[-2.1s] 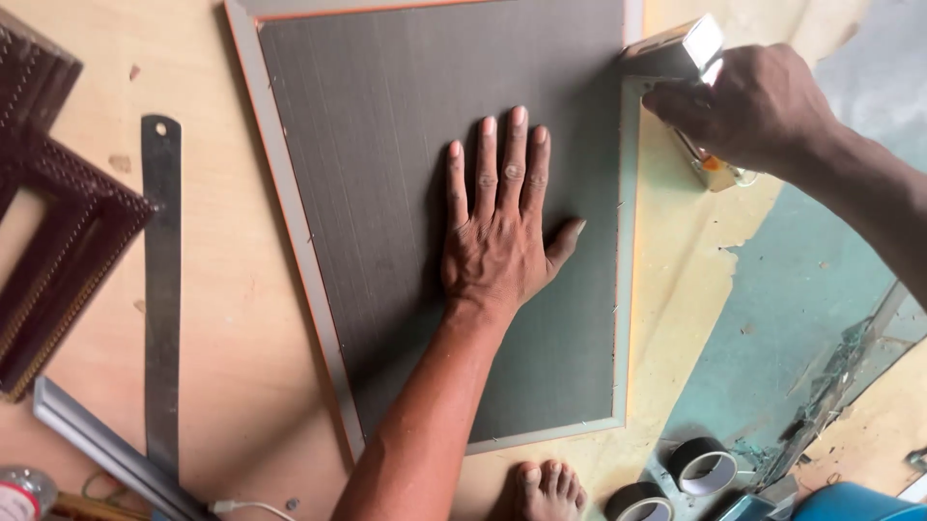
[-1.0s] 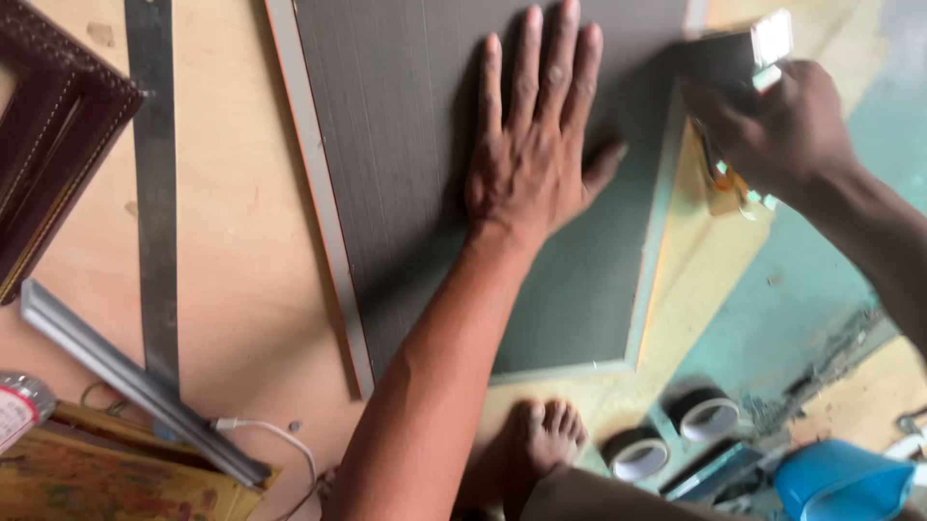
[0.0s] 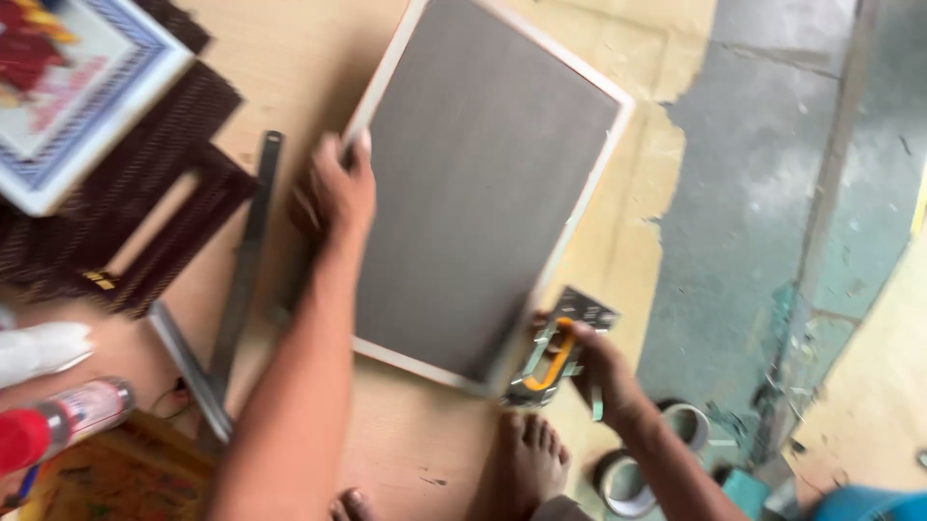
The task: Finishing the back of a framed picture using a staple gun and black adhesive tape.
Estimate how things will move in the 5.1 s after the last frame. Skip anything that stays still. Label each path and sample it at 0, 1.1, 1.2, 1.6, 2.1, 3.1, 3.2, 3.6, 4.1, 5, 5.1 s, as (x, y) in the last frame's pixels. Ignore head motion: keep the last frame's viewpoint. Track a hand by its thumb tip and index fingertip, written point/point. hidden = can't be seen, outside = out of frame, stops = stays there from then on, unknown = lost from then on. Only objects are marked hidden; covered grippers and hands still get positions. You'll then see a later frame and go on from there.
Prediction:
gold picture frame with dark backing: (463, 195) (420, 265) (424, 267) (423, 273) (429, 271) (426, 270) (421, 267) (416, 270) (416, 269) (423, 262) (422, 263)
chrome and yellow staple gun: (558, 350) (599, 326) (600, 327) (604, 328) (605, 280) (606, 288) (606, 285) (606, 237) (612, 243) (619, 211) (616, 210)
left hand: (366, 142)/(344, 156) (583, 311)/(579, 255) (583, 312)/(581, 257) (582, 311)/(578, 257) (571, 275)/(555, 215) (566, 276)/(552, 214) (565, 275)/(549, 215) (562, 280)/(542, 217) (565, 282)/(545, 216) (570, 280)/(553, 215) (569, 279)/(552, 214)
right hand: (579, 328)/(542, 322) (610, 364)/(636, 372) (610, 363)/(635, 372) (602, 359)/(621, 361) (618, 317)/(647, 328) (608, 315)/(635, 327) (613, 311)/(642, 323) (617, 256)/(652, 277) (626, 263)/(661, 282) (626, 226)/(657, 245) (624, 223)/(656, 245)

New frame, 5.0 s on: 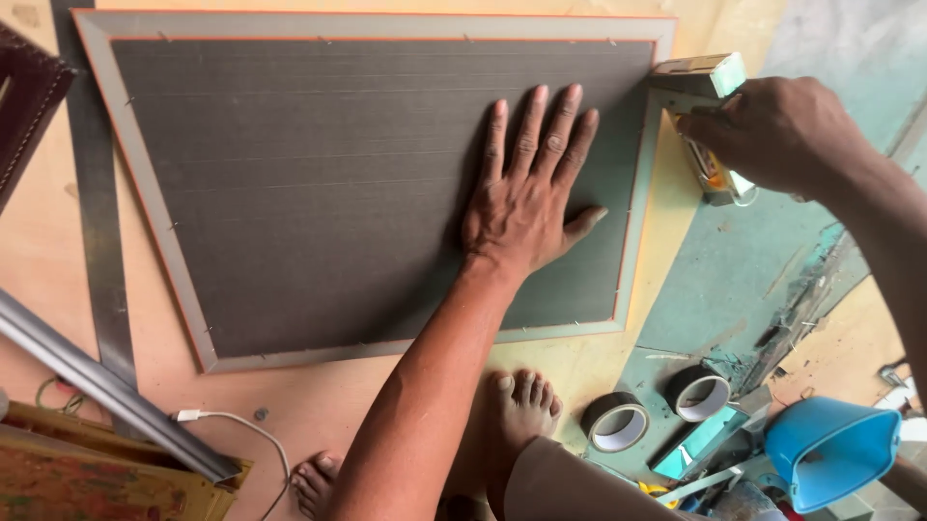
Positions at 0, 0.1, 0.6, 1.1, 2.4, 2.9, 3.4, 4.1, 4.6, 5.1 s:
gold picture frame with dark backing: (391, 188) (390, 189) (390, 176) (416, 201) hidden hidden hidden hidden outside (400, 504)
chrome and yellow staple gun: (710, 116) (706, 113) (723, 97) (795, 126) (789, 283) stops
left hand: (602, 210)/(588, 111) (602, 209)/(586, 109) (611, 199)/(597, 94) (567, 219)/(560, 126) unknown
right hand: (689, 124)/(724, 151) (686, 119)/(723, 150) (692, 100)/(726, 124) (756, 151)/(775, 166) outside outside outside outside outside outside

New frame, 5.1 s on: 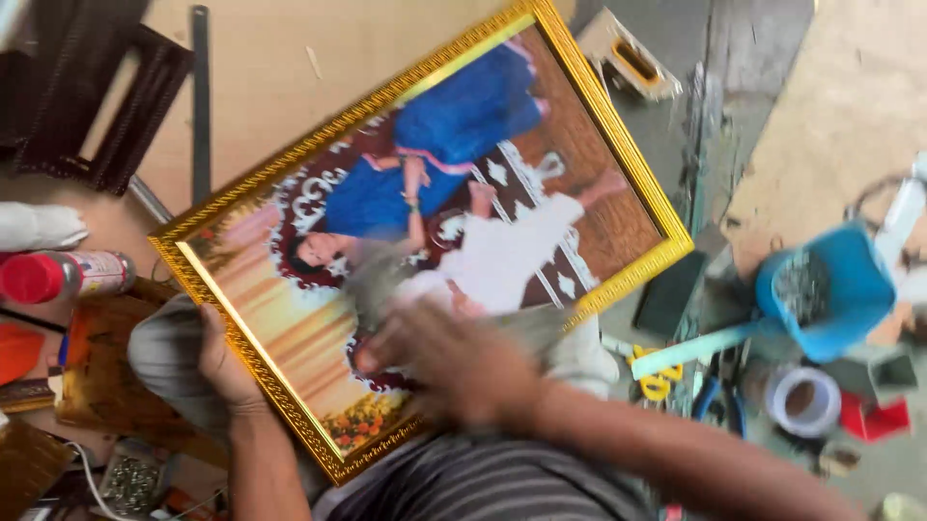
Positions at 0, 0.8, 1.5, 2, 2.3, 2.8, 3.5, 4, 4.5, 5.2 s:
gold picture frame with dark backing: (420, 239) (432, 244) (442, 238) (445, 245) (439, 224) (443, 203) (435, 298) (407, 310) (391, 298) (388, 280)
grey wiping cloth: (384, 282) (532, 32) (567, 165) (293, 182) (436, 249) (662, 225) (575, 299) (429, 136) (675, 427) (675, 427)
black smartphone: (669, 294) (669, 294) (669, 294) (669, 294) (669, 294) (669, 294) (669, 294) (669, 294) (669, 294) (715, 287)
left hand: (207, 309)/(227, 278) (257, 313)/(225, 282) (242, 314)/(232, 275) (228, 311)/(228, 276) (236, 303)/(212, 265) (119, 268)/(126, 225) (234, 388)/(232, 357) (232, 386)/(221, 379) (225, 358)/(221, 353) (199, 346)/(206, 337)
right hand: (412, 408)/(390, 335) (511, 110)/(541, 32) (572, 231)/(592, 179) (317, 257)/(309, 219) (471, 292)/(467, 246) (698, 131)/(695, 149) (588, 294)/(571, 261) (418, 190)/(407, 139) (695, 345)/(719, 357) (672, 301)/(729, 303)

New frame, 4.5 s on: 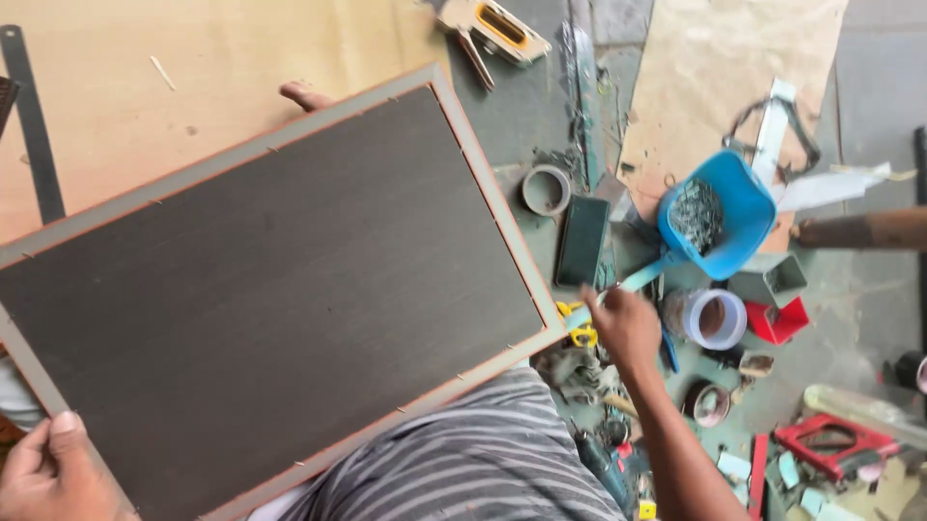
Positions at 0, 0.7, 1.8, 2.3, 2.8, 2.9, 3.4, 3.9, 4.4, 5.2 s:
gold picture frame with dark backing: (275, 311) (265, 293) hidden hidden hidden (281, 280) (291, 272) (264, 288) stops
roll of black tape: hidden hidden (467, 230) (467, 230) (467, 230) (467, 230) (495, 232) (578, 286) (481, 300) (471, 348)
black smartphone: (582, 242) (586, 232) (622, 212) (754, 396) (739, 390) (693, 426) stops
left hand: (66, 427)/(64, 422) (17, 426)/(30, 412) unknown
right hand: (579, 292)/(604, 297) (559, 252)/(610, 243) (577, 245)/(644, 234) (715, 393)/(759, 424) (707, 390)/(755, 419) (705, 369)/(749, 381) (503, 268)/(501, 245) (655, 260)/(623, 278) (489, 203)/(458, 234) (475, 217)/(443, 248)

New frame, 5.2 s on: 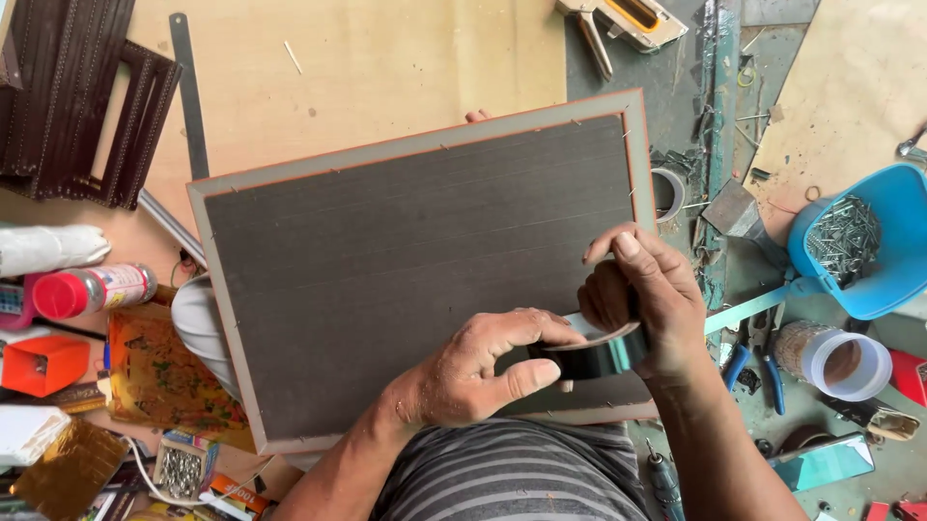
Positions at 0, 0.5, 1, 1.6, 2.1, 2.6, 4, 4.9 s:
roll of black tape: (591, 347) (567, 344) (562, 336) (556, 344) (538, 334) (544, 345) (544, 333) (559, 355)
left hand: (553, 369)/(583, 353) (565, 373)/(573, 345) (539, 392)/(555, 356) (500, 383)/(538, 357) (492, 387)/(523, 358) (475, 382)/(513, 365) (498, 364)/(506, 336) (522, 391)/(542, 369)
right hand: (632, 235)/(593, 261) (589, 257)/(564, 270) (570, 331)/(555, 267) (594, 292)/(532, 295) (560, 327)/(538, 311) (582, 303)/(534, 310) (569, 312)/(551, 326) (566, 277)/(547, 321)

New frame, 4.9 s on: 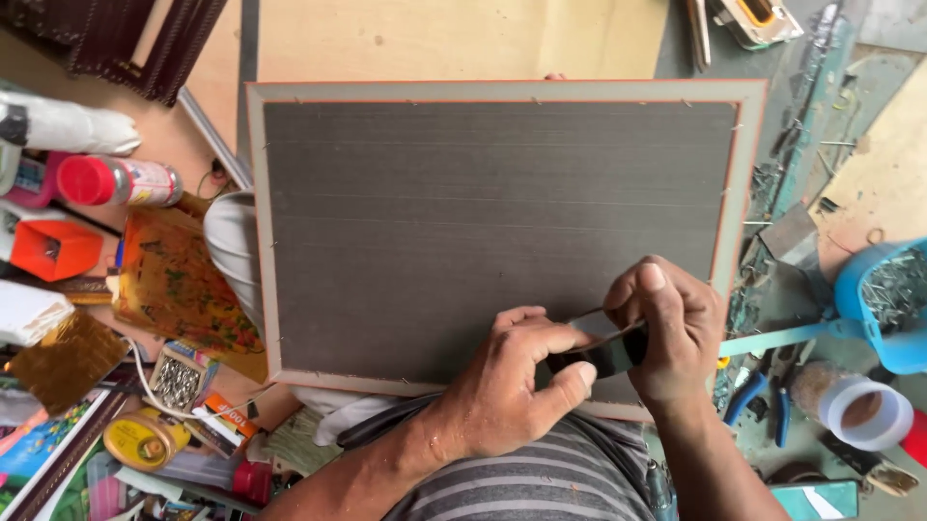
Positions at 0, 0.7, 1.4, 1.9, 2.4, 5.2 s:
roll of black tape: (597, 344) (601, 340) (608, 333) (610, 330) (548, 263) hidden
left hand: (586, 375)/(604, 355) (561, 364)/(606, 358) (574, 340)/(612, 341) (564, 357)/(615, 336) (581, 335)/(577, 274) (222, 131)/(232, 143)
right hand: (657, 266)/(618, 308) (662, 258)/(629, 297) (676, 266)/(645, 302) (687, 249)/(659, 279) (620, 293)/(633, 256) unknown

